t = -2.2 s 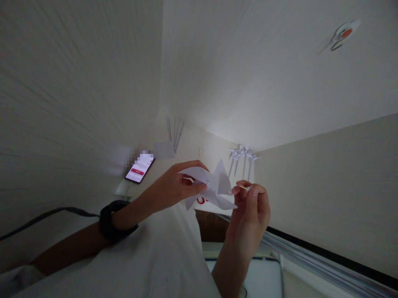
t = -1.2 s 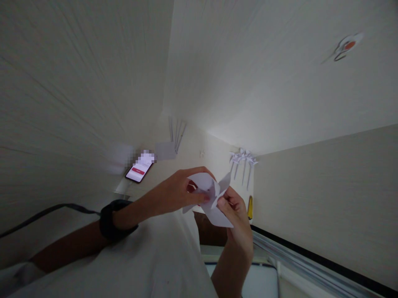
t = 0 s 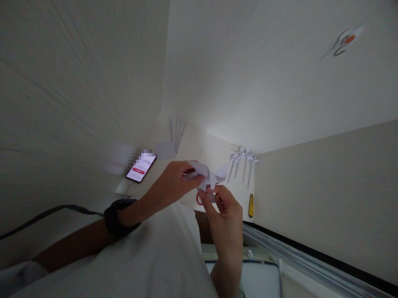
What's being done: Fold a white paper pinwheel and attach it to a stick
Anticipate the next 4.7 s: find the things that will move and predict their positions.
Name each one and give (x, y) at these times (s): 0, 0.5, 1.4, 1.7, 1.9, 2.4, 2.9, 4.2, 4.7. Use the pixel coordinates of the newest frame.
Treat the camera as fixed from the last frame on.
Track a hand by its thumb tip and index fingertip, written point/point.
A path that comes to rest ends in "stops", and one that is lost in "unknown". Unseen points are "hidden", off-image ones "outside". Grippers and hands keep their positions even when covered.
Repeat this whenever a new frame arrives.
white paper pinwheel: (208, 178) (207, 179) (207, 182) (207, 185) (208, 184) (208, 185) (207, 188) (208, 178) (206, 180)
left hand: (203, 178)/(205, 181) (205, 177)/(208, 180) (205, 184)/(207, 187) (205, 185)/(207, 187) (205, 185)/(204, 188) (207, 184)/(204, 191) (207, 184)/(206, 191) (205, 181)/(206, 186) (205, 181)/(210, 185)
right hand: (201, 193)/(203, 196) (209, 192)/(212, 198) (210, 188)/(219, 188) (217, 189)/(219, 193) (216, 186)/(216, 182) (214, 183)/(219, 191) (215, 183)/(221, 193) (210, 196)/(212, 201) (214, 192)/(215, 198)

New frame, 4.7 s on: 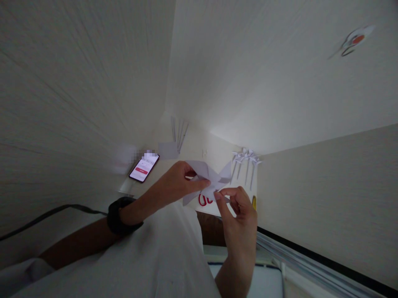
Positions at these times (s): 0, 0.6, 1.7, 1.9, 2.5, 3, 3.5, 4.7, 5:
white paper pinwheel: (210, 180) (215, 185) (211, 178) (209, 176) (208, 185) (206, 186) (203, 177) stops
left hand: (209, 182)/(214, 186) (207, 185)/(211, 188) (205, 182)/(205, 175) (204, 184)/(204, 174) (207, 194)/(207, 192) (208, 189)/(209, 188) (205, 180)/(202, 178) (199, 179)/(198, 178) (198, 178)/(199, 180)
right hand: (217, 193)/(218, 199) (214, 187)/(214, 185) (215, 178)/(213, 179) (212, 178)/(211, 176) (211, 188)/(210, 184) (209, 187)/(209, 182) (229, 185)/(217, 186) (211, 189)/(210, 194) (205, 187)/(206, 185)

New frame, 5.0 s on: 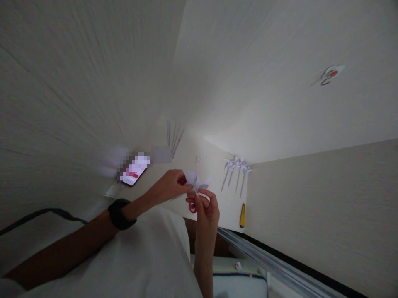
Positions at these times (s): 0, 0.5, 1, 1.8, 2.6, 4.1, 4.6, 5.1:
white paper pinwheel: (195, 184) (194, 183) (195, 182) (194, 182) (194, 181) (195, 187) (195, 190) (192, 193)
right hand: (198, 195)/(199, 193) (198, 194)/(198, 199) (201, 195)/(200, 200) (198, 194)/(199, 200) (200, 194)/(201, 201) (196, 195)/(192, 203) (191, 194)/(189, 207) (189, 196)/(186, 205)

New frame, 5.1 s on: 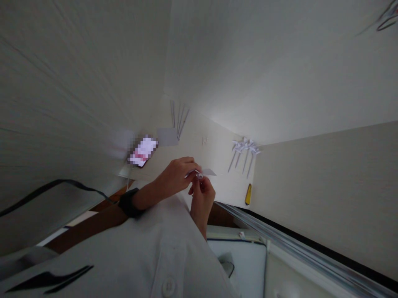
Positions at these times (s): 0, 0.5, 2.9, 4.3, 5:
white paper pinwheel: (199, 173) (200, 172) (169, 171) (187, 162) (193, 160)
left hand: (191, 170)/(200, 174) (197, 170)/(202, 173) (169, 170)/(169, 175) (189, 161)/(187, 162) (193, 162)/(194, 160)
right hand: (195, 176)/(193, 185) (204, 176)/(197, 187) (184, 182)/(182, 180) (184, 176)/(186, 173) (196, 168)/(194, 169)

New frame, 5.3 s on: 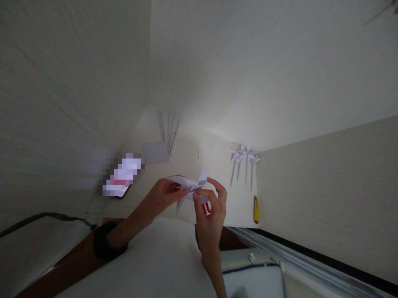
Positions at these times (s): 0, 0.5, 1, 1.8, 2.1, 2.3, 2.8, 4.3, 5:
white paper pinwheel: (191, 187) (190, 186) (188, 194) (188, 200) (188, 201) (188, 197) (186, 193) (190, 200) (188, 199)
left hand: (193, 191)/(193, 189) (191, 196)/(193, 188) (191, 196)/(192, 194) (191, 198)/(191, 195) (192, 200)/(193, 197) (189, 195)/(190, 191) (188, 193)/(187, 191) (194, 205)/(195, 206) (190, 202)/(185, 203)
right hand: (197, 194)/(196, 194) (195, 192)/(194, 194) (193, 198)/(189, 195) (197, 207)/(198, 204) (195, 204)/(194, 204) (202, 214)/(202, 216) (176, 223)/(179, 219) (197, 205)/(199, 212) (213, 209)/(213, 202)

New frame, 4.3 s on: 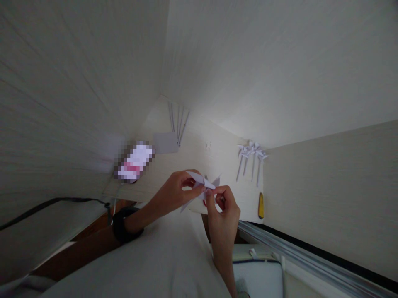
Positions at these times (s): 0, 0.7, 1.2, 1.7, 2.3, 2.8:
left hand: (207, 189)/(207, 190) (202, 187)/(197, 187) (202, 186)/(199, 187) (203, 187)/(204, 187) (204, 194)/(208, 193) (207, 196)/(208, 195)
right hand: (209, 190)/(210, 197) (225, 194)/(225, 188) (212, 194)/(214, 194) (212, 194)/(212, 196) (209, 199)/(209, 204) (210, 202)/(211, 203)

